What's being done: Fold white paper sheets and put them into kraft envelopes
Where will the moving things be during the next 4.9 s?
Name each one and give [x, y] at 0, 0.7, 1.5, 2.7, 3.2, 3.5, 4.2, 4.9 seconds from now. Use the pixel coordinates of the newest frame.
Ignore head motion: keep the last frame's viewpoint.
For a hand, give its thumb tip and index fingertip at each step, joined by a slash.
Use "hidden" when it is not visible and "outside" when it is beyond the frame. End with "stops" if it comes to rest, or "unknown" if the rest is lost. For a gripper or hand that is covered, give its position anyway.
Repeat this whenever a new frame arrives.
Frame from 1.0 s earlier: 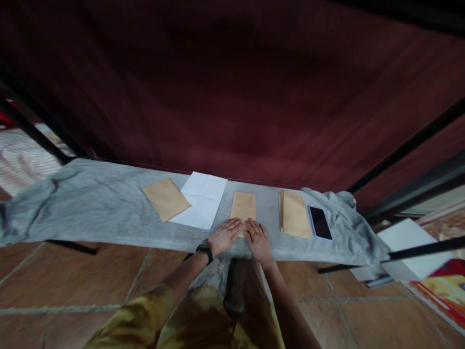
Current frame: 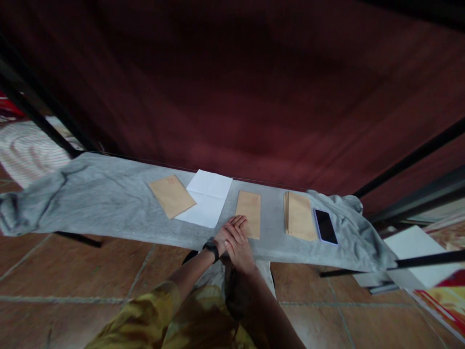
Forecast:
right hand: [227, 242]/[223, 230] [250, 235]/[250, 223] [250, 233]/[251, 221] [250, 237]/[251, 224] [251, 239]/[254, 226] [246, 245]/[247, 231] [252, 246]/[254, 232] [253, 247]/[253, 232]

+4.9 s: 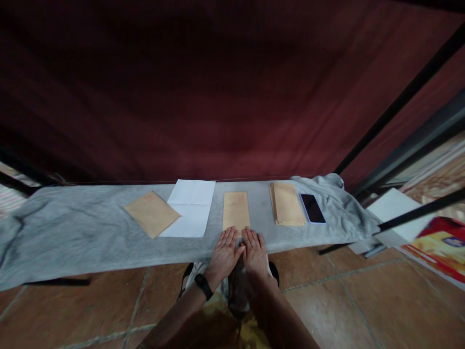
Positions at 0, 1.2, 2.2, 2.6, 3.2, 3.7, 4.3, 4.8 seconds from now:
left hand: [243, 250]/[240, 232] [247, 211]/[245, 201] [237, 206]/[230, 196] [230, 221]/[227, 211] [235, 239]/[236, 225] [237, 241]/[238, 227] [232, 241]/[230, 226] [229, 242]/[230, 226]
right hand: [245, 247]/[243, 232] [243, 245]/[243, 230] [243, 245]/[243, 230] [244, 245]/[243, 231] [243, 246]/[243, 231] [243, 246]/[244, 232] [241, 244]/[242, 230] [233, 240]/[233, 227]

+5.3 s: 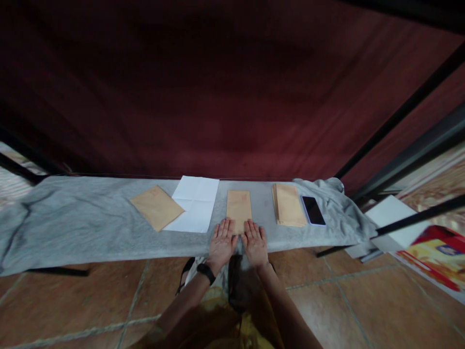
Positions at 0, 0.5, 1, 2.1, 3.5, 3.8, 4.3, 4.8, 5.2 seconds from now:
left hand: [235, 237]/[233, 222] [235, 237]/[230, 222] [234, 236]/[230, 221] [245, 231]/[245, 220] [231, 225]/[229, 215] stops
right hand: [244, 236]/[246, 223] [246, 236]/[248, 223] [247, 236]/[251, 224] [250, 232]/[250, 221] [254, 230]/[250, 220] [255, 231]/[250, 221] [256, 230]/[250, 220] [233, 232]/[231, 222] [238, 227]/[238, 218]

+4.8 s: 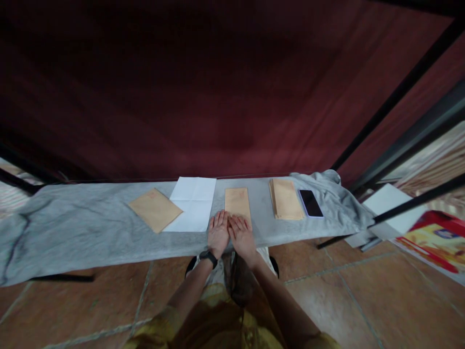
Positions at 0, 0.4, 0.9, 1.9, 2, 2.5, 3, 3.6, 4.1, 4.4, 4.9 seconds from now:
left hand: [226, 225]/[227, 214] [228, 223]/[228, 213] [229, 223]/[228, 213] [239, 220]/[237, 209] [238, 220]/[237, 209] [238, 220]/[235, 209] [237, 220]/[232, 209] unknown
right hand: [231, 229]/[229, 220] [237, 224]/[236, 215] [242, 222]/[242, 212] [243, 222]/[243, 212] [243, 221]/[243, 212] [244, 221]/[246, 211] [244, 221]/[246, 211] [245, 221]/[247, 211] [246, 221]/[247, 211] [246, 217]/[247, 209] [241, 217]/[242, 207]

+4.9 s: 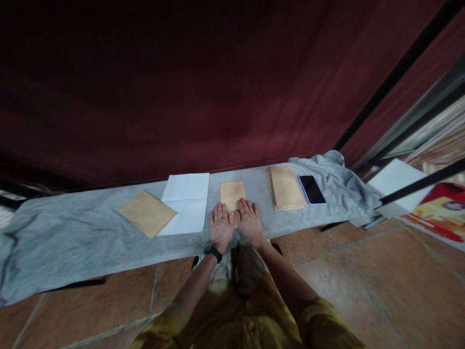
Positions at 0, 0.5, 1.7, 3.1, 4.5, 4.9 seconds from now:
left hand: [231, 215]/[224, 206] [237, 214]/[236, 203] [236, 213]/[232, 202] [233, 212]/[230, 202] [231, 211]/[223, 201] [242, 206]/[241, 197]

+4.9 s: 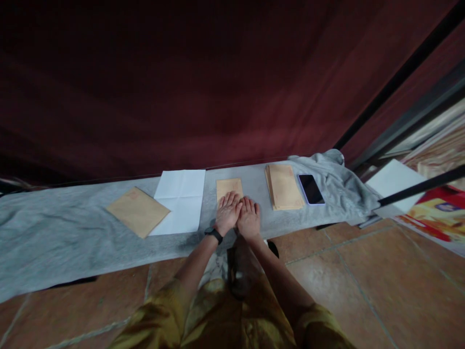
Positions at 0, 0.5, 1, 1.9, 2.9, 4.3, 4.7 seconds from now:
left hand: [239, 205]/[238, 196] [230, 202]/[225, 192] [229, 203]/[227, 192] [229, 203]/[226, 193] [236, 199]/[234, 189] [223, 210]/[224, 204] [236, 235]/[237, 220]
right hand: [242, 210]/[241, 200] [241, 210]/[242, 199] [234, 202]/[232, 194] [235, 194]/[236, 184] [240, 197]/[240, 188] stops

